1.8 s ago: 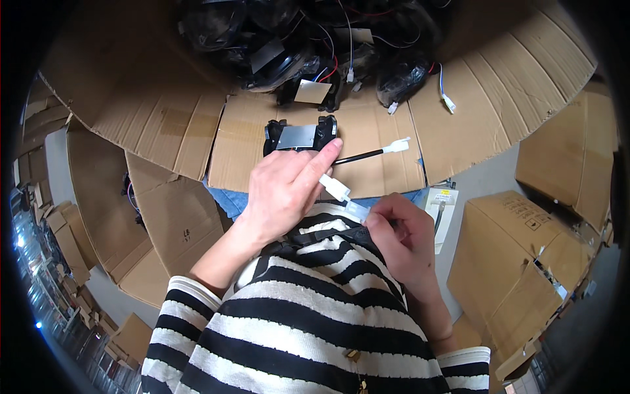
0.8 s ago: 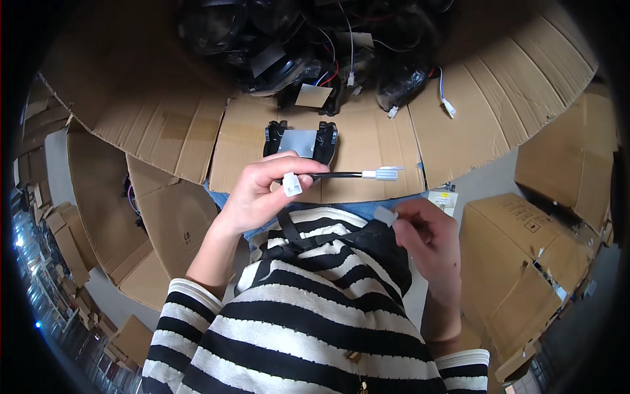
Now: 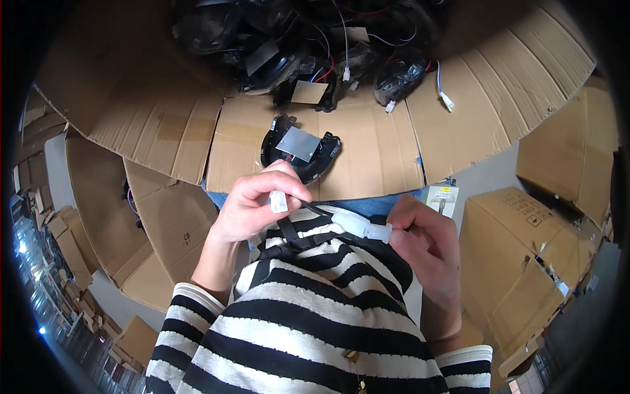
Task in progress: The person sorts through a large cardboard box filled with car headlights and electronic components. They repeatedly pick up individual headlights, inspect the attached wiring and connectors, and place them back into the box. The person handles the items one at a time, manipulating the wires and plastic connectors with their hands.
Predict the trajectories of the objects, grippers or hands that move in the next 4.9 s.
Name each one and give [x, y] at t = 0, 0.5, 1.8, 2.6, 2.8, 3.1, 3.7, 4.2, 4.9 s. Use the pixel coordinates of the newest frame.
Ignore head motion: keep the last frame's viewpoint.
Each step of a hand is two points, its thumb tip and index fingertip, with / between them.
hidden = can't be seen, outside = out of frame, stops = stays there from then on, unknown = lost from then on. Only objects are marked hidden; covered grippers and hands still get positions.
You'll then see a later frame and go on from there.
black headlight with wires: [300, 150] [295, 144] [96, 214] hidden hidden hidden hidden hidden hidden
black headlight with wires: [307, 94] [307, 94] [307, 94] [296, 87] [300, 79] [332, 125] [286, 137] [311, 156] [319, 163]
white test plug with cable: [378, 232] [379, 205] [374, 223] [364, 221] [357, 224] [351, 223] [372, 239] [368, 233] [404, 269]
left hand: [298, 207]/[307, 196] [293, 191]/[305, 180] [48, 258]/[46, 250] [334, 92]/[313, 71] [336, 99]/[325, 86] [318, 118]/[319, 120] [327, 199]/[346, 183] [325, 237]/[322, 243] [302, 223]/[315, 222]
right hand: [392, 234]/[393, 237] [394, 216]/[398, 218] [390, 225]/[390, 227] [378, 224]/[378, 224] [370, 226]/[370, 226] [363, 225]/[364, 224] [389, 238]/[390, 235] [381, 239]/[386, 237] [414, 265]/[417, 260]

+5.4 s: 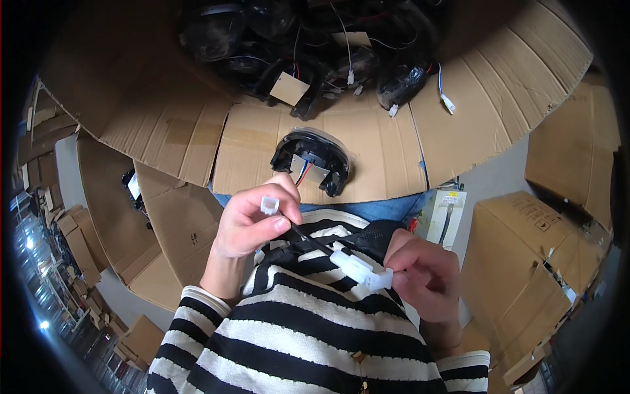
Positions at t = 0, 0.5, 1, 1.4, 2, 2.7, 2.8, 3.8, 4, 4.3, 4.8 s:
black headlight with wires: [312, 159] [297, 158] [289, 147] [288, 145] [284, 155] [282, 151] [280, 154] hidden hidden hidden hidden
black headlight with wires: [291, 89] [291, 89] [291, 89] [291, 89] [291, 89] [291, 89] [291, 89] [291, 89] [291, 89] [294, 93] [313, 83]
white test plug with cable: [380, 281] [371, 252] [362, 259] [360, 251] [347, 274] [343, 254] [342, 259] [347, 261] [339, 258] [344, 256] [344, 243]
left hand: [288, 228]/[296, 221] [282, 242]/[287, 231] [276, 240]/[278, 233] [278, 236]/[281, 227] [281, 257]/[287, 250] [287, 252]/[290, 245] [287, 254]/[290, 247] [130, 197]/[130, 192] [245, 118]/[247, 108] [306, 70]/[296, 72] [307, 73]/[300, 76]
right hand: [391, 277]/[391, 277] [384, 259]/[390, 261] [374, 256]/[376, 261] [373, 253]/[374, 254] [362, 273]/[367, 272] [358, 254]/[362, 253] [356, 258]/[357, 258] [358, 260]/[360, 258] [354, 257]/[355, 255] [357, 253]/[358, 252] [356, 240]/[357, 239]

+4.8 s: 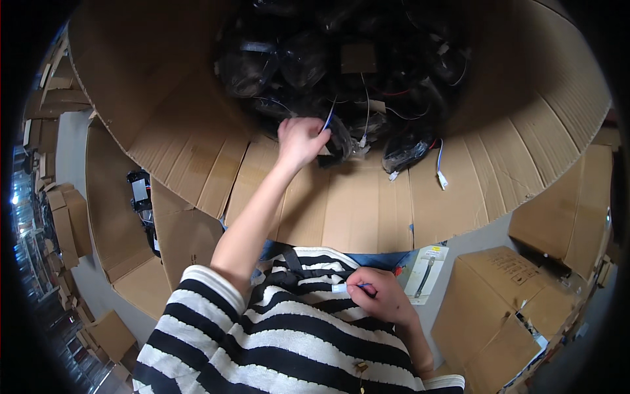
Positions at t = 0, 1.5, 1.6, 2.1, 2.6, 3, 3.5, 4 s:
black headlight with wires: [330, 143] [298, 191] [296, 191] [317, 198] [318, 202] [303, 196] [185, 245] [145, 224]
white test plug with cable: [340, 289] [345, 273] [347, 266] [378, 280] [378, 293] [370, 282] [386, 280] [355, 287]
left hand: [326, 132]/[319, 133] [320, 243]/[339, 210] [318, 242]/[341, 209] [319, 247]/[335, 231] [307, 266]/[325, 256] [309, 270]/[325, 259] [69, 262]/[63, 240] [123, 183]/[119, 172]
right hand: [350, 287]/[351, 287] [358, 278]/[362, 278] [358, 275]/[363, 276] [385, 282]/[388, 282] [389, 294]/[391, 293] [384, 284]/[388, 286] [394, 283]/[396, 281] [368, 288]/[369, 285]

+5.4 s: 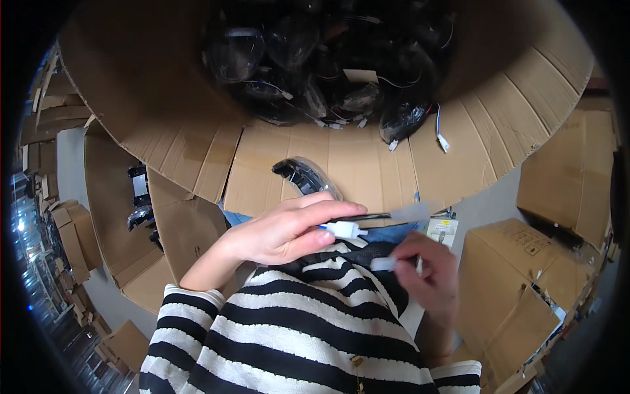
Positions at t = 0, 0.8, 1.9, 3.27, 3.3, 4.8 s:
black headlight with wires: [306, 180] [339, 196] [306, 173] [303, 177] [303, 177] hidden
white test plug with cable: [383, 264] [362, 261] [395, 279] [390, 263] [389, 264] [381, 245]
left hand: [333, 243]/[358, 209] [337, 263]/[348, 279] [310, 233]/[324, 225] [304, 245]/[315, 236] [305, 246]/[315, 237] [361, 59]/[362, 50]
right hand: [398, 263]/[397, 259] [377, 260]/[381, 259] [404, 282]/[410, 278] [396, 273]/[402, 274] [396, 271]/[402, 272] [393, 245]/[391, 245]

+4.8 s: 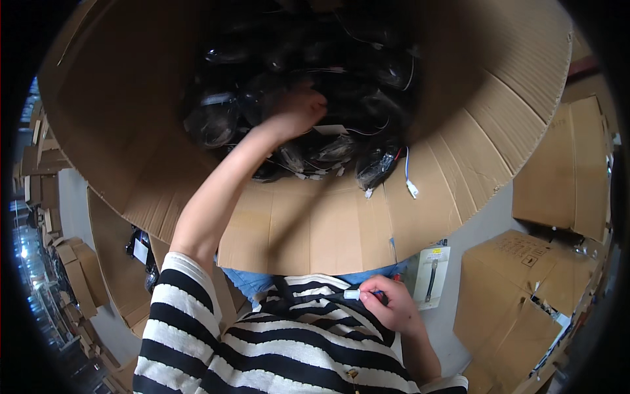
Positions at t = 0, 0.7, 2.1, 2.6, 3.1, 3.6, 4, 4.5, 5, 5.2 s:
black headlight with wires: [332, 127] [330, 129] [321, 247] [313, 254] [307, 250] [312, 252] [314, 253] [315, 251] [310, 252] [307, 257]
white test plug with cable: [351, 295] [351, 294] [362, 317] [354, 306] [373, 316] [382, 323] [367, 333] [373, 337] [366, 330] [371, 333]
left hand: [327, 118]/[328, 107] [345, 147]/[340, 143] [333, 288]/[334, 292] [334, 305]/[333, 301] [319, 304]/[332, 297] [308, 293]/[312, 301] [310, 298]/[295, 312] [314, 296]/[295, 311] [318, 307]/[301, 319] [300, 314]/[291, 323]
right hand: [362, 294]/[361, 294] [361, 295]/[360, 293] [371, 315]/[373, 310] [364, 309]/[367, 309] [382, 316]/[384, 316] [391, 321]/[394, 319] [378, 329]/[381, 326] [383, 337]/[388, 332] [378, 333]/[380, 330] [384, 332]/[387, 329]

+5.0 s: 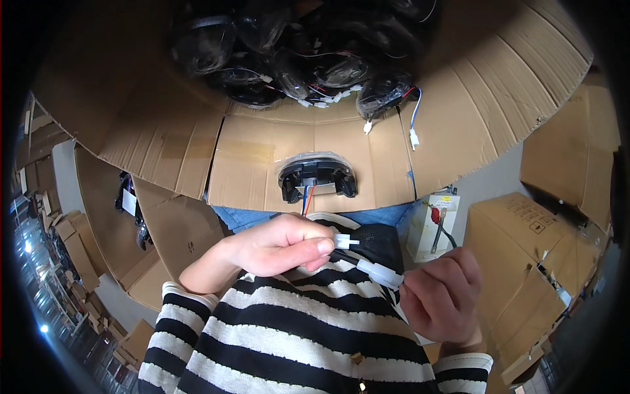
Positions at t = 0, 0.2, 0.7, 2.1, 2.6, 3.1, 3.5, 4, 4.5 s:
black headlight with wires: [317, 176] [312, 182] [112, 205] hidden hidden hidden hidden hidden hidden
black headlight with wires: [384, 98] [384, 98] [384, 98] [384, 98] [382, 94] [388, 97] [343, 156] [336, 159] [342, 158]
white test plug with cable: [391, 280] [397, 284] [402, 266] [419, 249] [413, 245] [406, 238] [403, 240] [391, 239] [412, 258]
left hand: [329, 247]/[306, 265] [306, 257]/[293, 270] [73, 249]/[77, 244] [388, 128]/[411, 117] [389, 136]/[399, 129] [387, 178]/[390, 167] [369, 226]/[377, 224] [362, 234]/[367, 234] [361, 221]/[380, 225]
right hand: [405, 283]/[411, 279] [413, 282]/[419, 278] [416, 264]/[422, 265] [429, 250]/[435, 247] [422, 249]/[429, 246] [417, 241]/[422, 238] [412, 243]/[416, 239] [403, 240]/[406, 240] [423, 258]/[422, 258]

